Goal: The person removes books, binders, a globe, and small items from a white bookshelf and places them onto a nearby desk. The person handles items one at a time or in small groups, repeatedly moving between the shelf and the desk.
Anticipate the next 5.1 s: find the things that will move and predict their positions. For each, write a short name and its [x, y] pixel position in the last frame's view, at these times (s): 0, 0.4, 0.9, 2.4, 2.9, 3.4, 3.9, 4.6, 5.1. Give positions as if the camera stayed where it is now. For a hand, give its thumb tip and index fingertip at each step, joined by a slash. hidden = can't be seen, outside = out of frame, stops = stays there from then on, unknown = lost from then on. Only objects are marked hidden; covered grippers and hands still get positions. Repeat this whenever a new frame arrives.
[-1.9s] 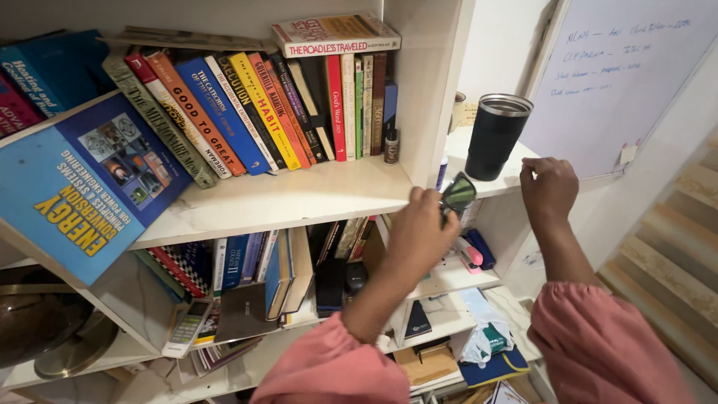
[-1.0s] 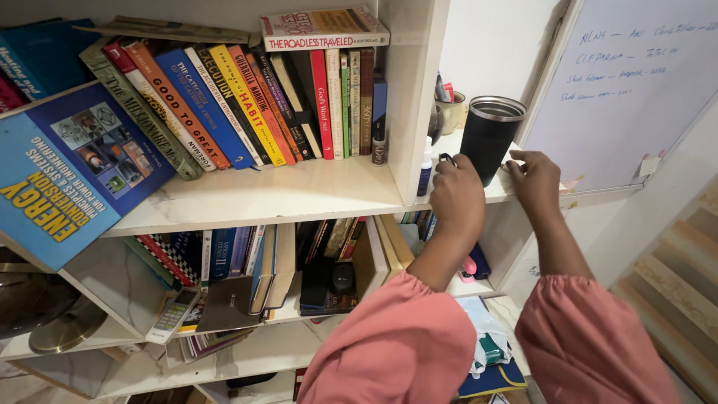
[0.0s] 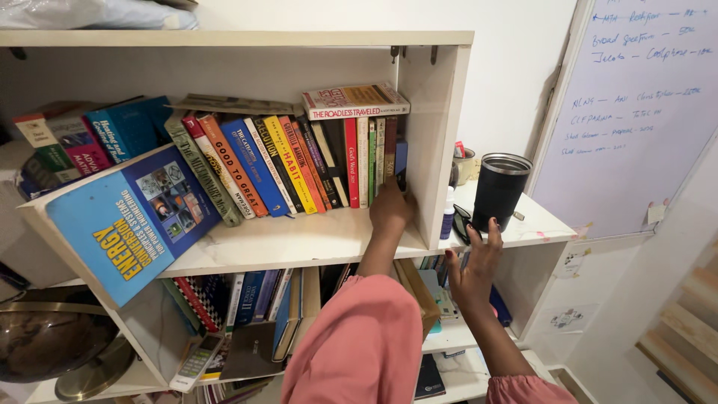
small brown bottle with black cap: [401, 183] [394, 182] [505, 213] hidden hidden hidden hidden hidden hidden
pair of thick books: [28, 230] [28, 230] [28, 230] [28, 230] [28, 230] [28, 230] outside outside outside
left hand: [409, 194]/[394, 180] [404, 184]/[395, 178] [509, 225]/[498, 207] [192, 289]/[106, 295] outside outside outside outside outside
right hand: [448, 249]/[470, 228] [451, 253]/[472, 231] [467, 267]/[502, 237] [271, 295]/[275, 275] [71, 359]/[47, 356] outside outside/[15, 249] outside/[36, 319] outside

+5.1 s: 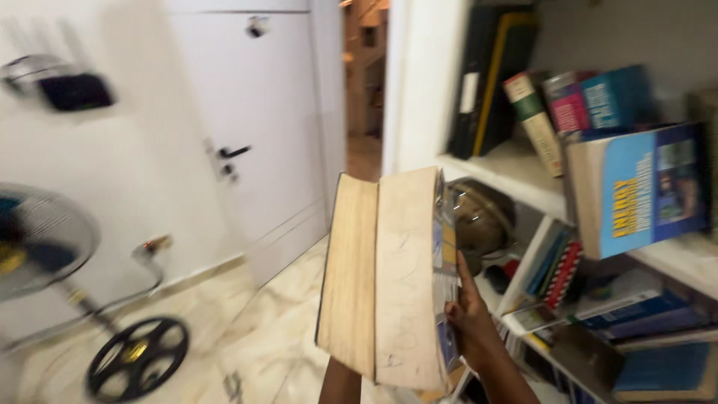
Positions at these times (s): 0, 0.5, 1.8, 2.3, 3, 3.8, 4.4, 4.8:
pair of thick books: [389, 278] outside outside outside outside stops
book stack with blue Energy Conversion textbook: [634, 189] [634, 189] [634, 189] [634, 189] [634, 189] [634, 189] [605, 201] [592, 219]
left hand: [356, 273]/[383, 246] outside outside outside outside [432, 318]/[404, 264] [523, 156]/[506, 136] [542, 190]/[506, 134]
right hand: [455, 306]/[457, 261] [369, 395]/[342, 397] outside outside outside [472, 349]/[481, 332] [511, 221]/[574, 193] [561, 274]/[598, 267]

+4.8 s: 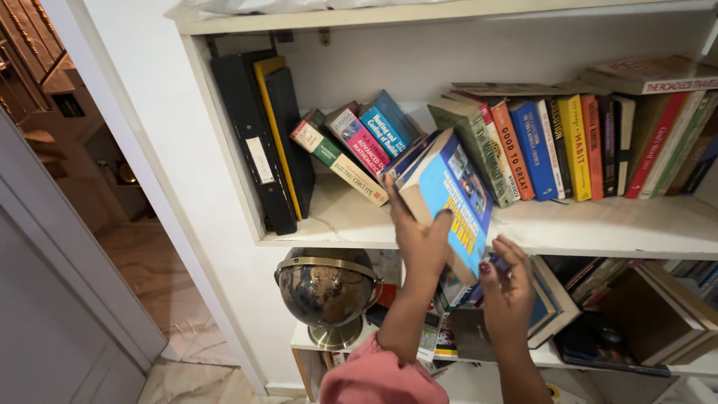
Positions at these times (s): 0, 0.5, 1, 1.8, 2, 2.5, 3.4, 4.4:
book stack with blue Energy Conversion textbook: [445, 202] [437, 262] outside hidden hidden hidden hidden hidden
left hand: [445, 213]/[386, 176] [431, 300]/[359, 256] outside unknown
right hand: [483, 266]/[494, 244] [469, 262]/[449, 255] [434, 354]/[397, 347] unknown

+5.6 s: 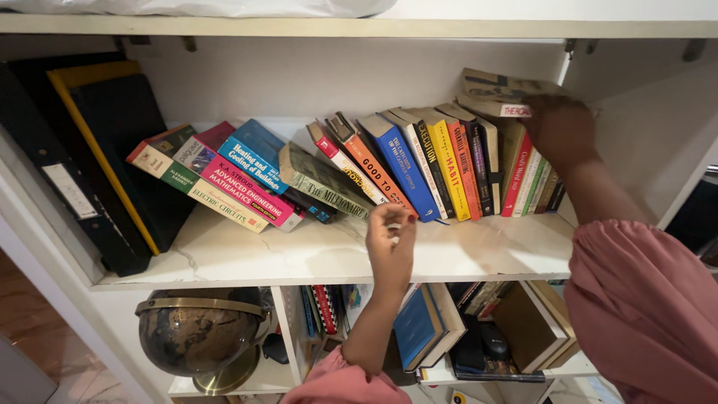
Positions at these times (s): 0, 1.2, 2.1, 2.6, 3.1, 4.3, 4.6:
white paperback The Road Less Traveled: [516, 107] [507, 201] [432, 245] outside hidden hidden hidden
thin tan booklet with photo cover: [510, 86] [527, 137] [460, 202] outside hidden hidden hidden
book stack with orange Good to Great: [348, 171] [356, 169] [238, 330] outside hidden hidden hidden
left hand: [410, 219]/[402, 210] [363, 146]/[288, 150] outside outside unknown
right hand: [523, 116]/[531, 96] [512, 205]/[517, 209] [445, 268]/[452, 266] outside unknown

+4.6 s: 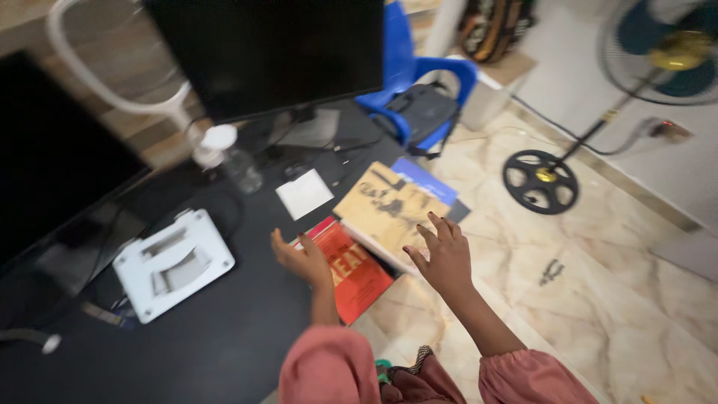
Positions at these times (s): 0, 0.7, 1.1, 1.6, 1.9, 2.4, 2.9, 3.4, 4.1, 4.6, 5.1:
book stack with dark notebook and yellow Habit book: hidden hidden hidden hidden hidden hidden hidden hidden [526, 182] [407, 129] [407, 136]
left hand: [302, 235]/[278, 231] outside unknown
right hand: [406, 249]/[420, 227] outside unknown

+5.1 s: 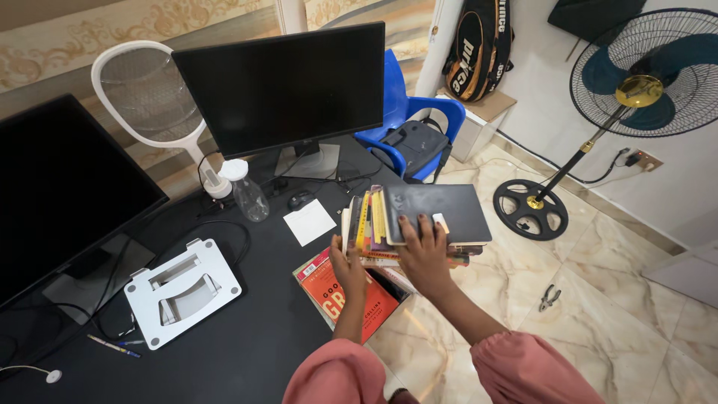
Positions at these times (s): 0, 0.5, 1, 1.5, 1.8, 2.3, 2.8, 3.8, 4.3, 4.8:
book stack with dark notebook and yellow Habit book: [413, 224] [421, 216] [461, 214] stops
left hand: [352, 244]/[337, 235] [354, 241]/[345, 228] [516, 288]/[504, 244] outside unknown
right hand: [401, 249]/[396, 233] [405, 263]/[403, 243] [488, 293]/[496, 276] outside unknown

